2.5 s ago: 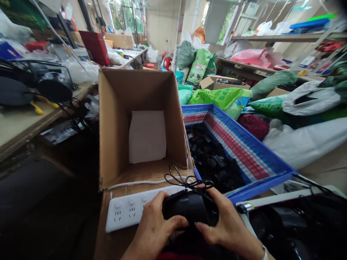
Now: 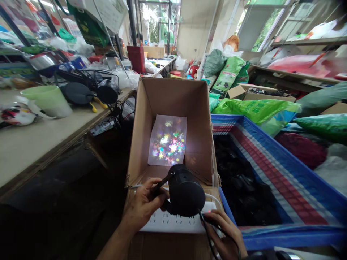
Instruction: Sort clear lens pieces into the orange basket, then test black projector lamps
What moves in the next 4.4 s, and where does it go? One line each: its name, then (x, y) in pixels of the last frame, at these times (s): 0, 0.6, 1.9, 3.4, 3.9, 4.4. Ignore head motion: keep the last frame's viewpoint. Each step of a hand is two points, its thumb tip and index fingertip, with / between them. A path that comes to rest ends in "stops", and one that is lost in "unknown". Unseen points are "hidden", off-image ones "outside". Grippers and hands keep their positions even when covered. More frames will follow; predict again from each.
black projector lamp with cord: (185, 191) (187, 190) (214, 217) (227, 177) hidden hidden
black projector lamp with cord: hidden hidden hidden hidden (213, 174) (246, 164)
left hand: (166, 194)/(164, 185) (168, 192)/(166, 184) (196, 235)/(198, 191) unknown
right hand: (206, 223)/(204, 218) (205, 222)/(201, 218) (237, 240)/(226, 205) (227, 184)/(227, 185) (213, 178)/(214, 179) (276, 166)/(278, 171)

